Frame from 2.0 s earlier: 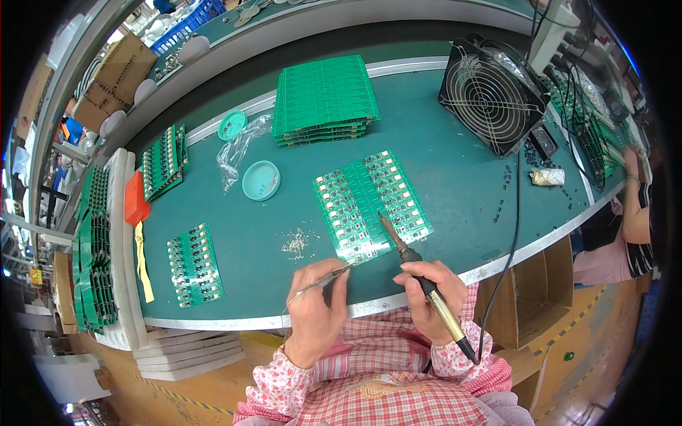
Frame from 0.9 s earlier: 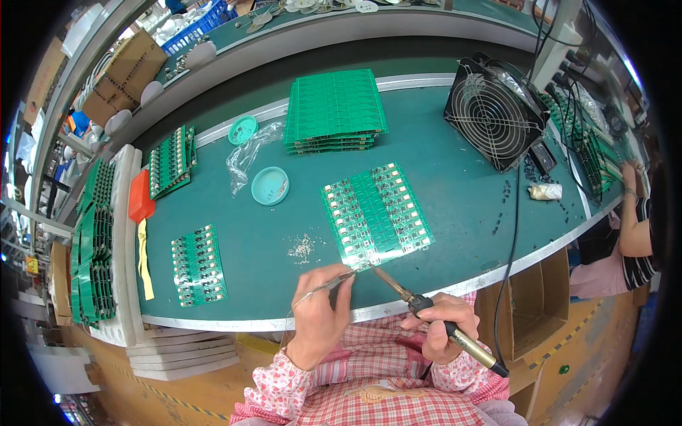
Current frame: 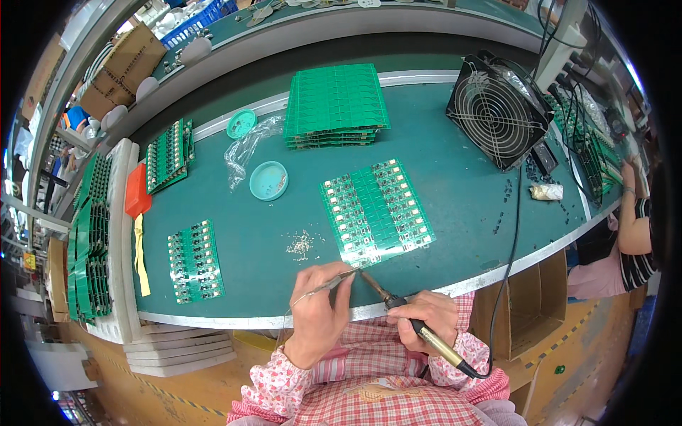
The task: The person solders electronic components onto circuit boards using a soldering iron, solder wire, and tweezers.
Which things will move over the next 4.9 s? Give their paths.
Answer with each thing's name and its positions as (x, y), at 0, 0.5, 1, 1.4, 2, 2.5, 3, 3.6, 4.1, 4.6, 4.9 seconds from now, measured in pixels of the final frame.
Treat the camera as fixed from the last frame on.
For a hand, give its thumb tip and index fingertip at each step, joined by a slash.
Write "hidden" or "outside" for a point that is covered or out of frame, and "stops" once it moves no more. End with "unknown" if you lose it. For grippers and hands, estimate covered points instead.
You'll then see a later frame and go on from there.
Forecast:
soldering iron: (416, 324) (427, 319) (435, 309) (439, 246) (473, 241) (471, 264) (419, 236) (349, 111) (376, 97) (420, 52) (510, 149)
metal tweezers: (328, 282) (328, 282) (327, 281) (323, 274) (307, 281) (314, 264) (150, 272) (146, 290) (259, 290) (255, 283) (251, 279)
thin solder wire: (298, 298) (298, 297) (298, 297) (298, 290) (287, 294) hidden hidden hidden (238, 303) (238, 292) (235, 290)
green circuit board panel: (377, 213) (377, 213) (377, 213) (374, 211) (389, 206) (382, 232) (195, 248) (191, 265) stops
green circuit board panel: (336, 99) (336, 99) (336, 99) (336, 99) (336, 99) (336, 99) (336, 99) (336, 99) (343, 89) (361, 45) (429, 190)
left hand: (345, 279)/(344, 270) (346, 278)/(344, 268) (345, 279)/(343, 269) (346, 276)/(342, 264) (336, 281)/(327, 269) (344, 278)/(336, 263) (170, 269)/(167, 262) (168, 284)/(165, 278) (279, 289)/(270, 279) (275, 281)/(268, 273) (272, 280)/(263, 271)
right hand: (396, 316)/(395, 310) (403, 313)/(402, 308) (419, 309)/(417, 301) (420, 252)/(431, 225) (440, 245)/(469, 221) (435, 270)/(466, 242) (385, 243)/(402, 209) (342, 135)/(341, 98) (369, 111)/(355, 88) (402, 49)/(387, 30) (477, 155)/(466, 124)

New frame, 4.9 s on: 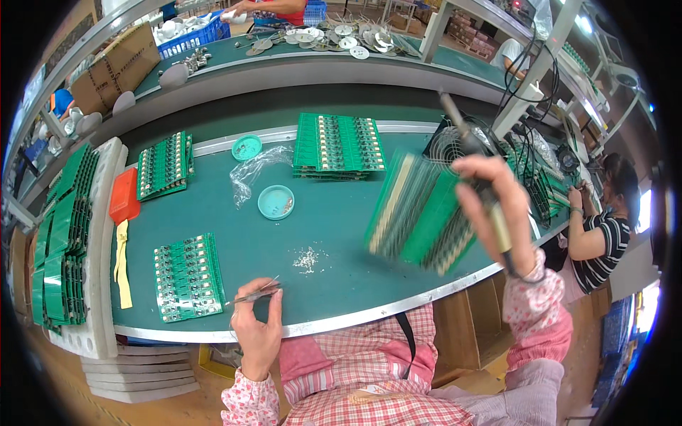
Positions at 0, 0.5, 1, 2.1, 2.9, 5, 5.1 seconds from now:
soldering iron: (482, 183) (437, 226) (434, 268) (429, 279) (400, 279) (400, 274) (398, 272)
metal tweezers: (254, 295) (291, 300) (353, 284) (334, 283) (307, 294) stops
thin solder wire: (237, 306) (270, 309) (327, 296) (313, 293) (287, 304) stops
green circuit board panel: (424, 213) (416, 276) (421, 280) (412, 278) (384, 278) stops
left hand: (274, 296)/(267, 287) (312, 303)/(309, 294) (365, 284)/(364, 276) (350, 286)/(348, 276) (322, 294)/(319, 286) (326, 290)/(323, 282) (326, 287)/(323, 280)
right hand: (459, 188)/(456, 168) (424, 239)/(420, 227) (422, 287)/(422, 266) (415, 303)/(418, 277) (390, 303)/(388, 277) (388, 288)/(387, 270) (387, 289)/(385, 270)

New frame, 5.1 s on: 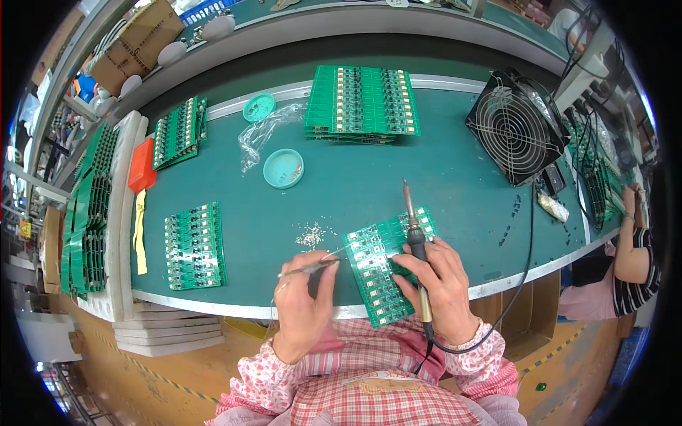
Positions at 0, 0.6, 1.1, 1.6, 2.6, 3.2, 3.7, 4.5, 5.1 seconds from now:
soldering iron: (419, 261) (418, 264) (430, 279) (441, 282) (432, 273) (420, 279) (418, 288) (415, 268) (415, 267)
metal tweezers: (309, 268) (325, 246) (326, 249) (328, 248) hidden (329, 250) (330, 250) (331, 251) (294, 261)
thin solder wire: (288, 280) (297, 260) (297, 261) (299, 262) hidden (299, 265) (299, 266) (299, 268) (272, 273)
left hand: (332, 267)/(328, 259) (339, 249)/(338, 242) stops
right hand: (404, 277)/(403, 257) (401, 285)/(398, 261) (417, 290)/(412, 266) (422, 286)/(430, 271) (425, 277)/(425, 267) (403, 278)/(404, 267) (398, 291)/(397, 280) (403, 285)/(400, 262) (399, 278)/(400, 255)

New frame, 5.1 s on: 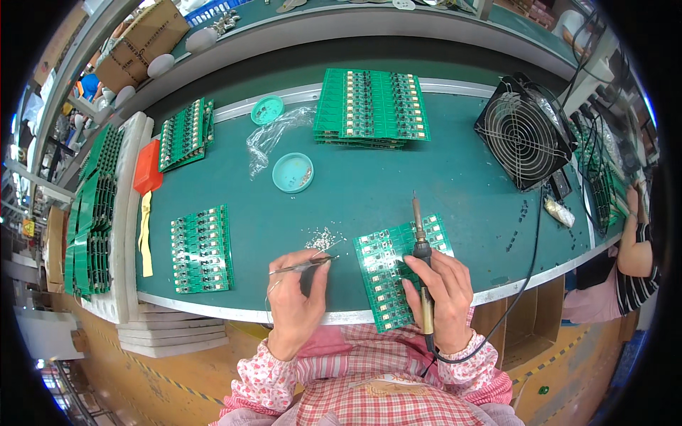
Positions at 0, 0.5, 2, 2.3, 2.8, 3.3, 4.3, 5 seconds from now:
soldering iron: (423, 272) (423, 274) (434, 285) (448, 297) (443, 297) (448, 300) (440, 295) (428, 302)
metal tweezers: (303, 265) (306, 262) (310, 265) (335, 259) (335, 262) (338, 261) hidden (341, 263)
thin solder wire: (280, 278) (281, 276) (288, 275) (306, 274) (306, 274) (308, 273) hidden (310, 277)
left hand: (323, 268)/(319, 258) (323, 264)/(321, 255) (331, 265)/(329, 256) (352, 263)/(351, 253) stops
right hand: (407, 282)/(409, 260) (408, 282)/(409, 264) (418, 287)/(420, 273) (433, 293)/(438, 283) (424, 296)/(431, 284) (428, 298)/(434, 288) (426, 297)/(426, 289) (409, 297)/(410, 290)

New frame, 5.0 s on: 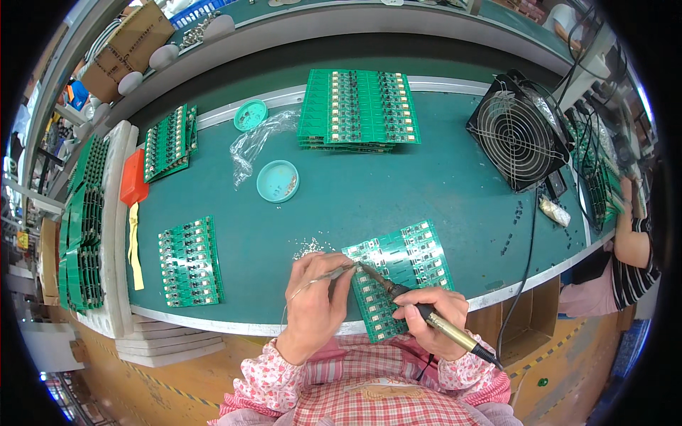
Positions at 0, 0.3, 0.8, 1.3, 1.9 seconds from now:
soldering iron: (422, 310) (422, 311) (416, 279) (429, 276) (428, 277)
metal tweezers: (331, 273) (332, 272) (331, 270) (302, 270) (301, 273)
thin solder wire: (299, 288) (299, 288) (298, 286) (277, 284) (275, 287)
left hand: (347, 273)/(347, 263) (347, 272)/(347, 264) (346, 272)/(346, 264) (323, 272)/(319, 262) (322, 274)/(319, 265)
right hand: (402, 306)/(402, 298) (399, 310)/(400, 301) (396, 299)/(402, 272) (405, 293)/(415, 266) (406, 292)/(414, 270)

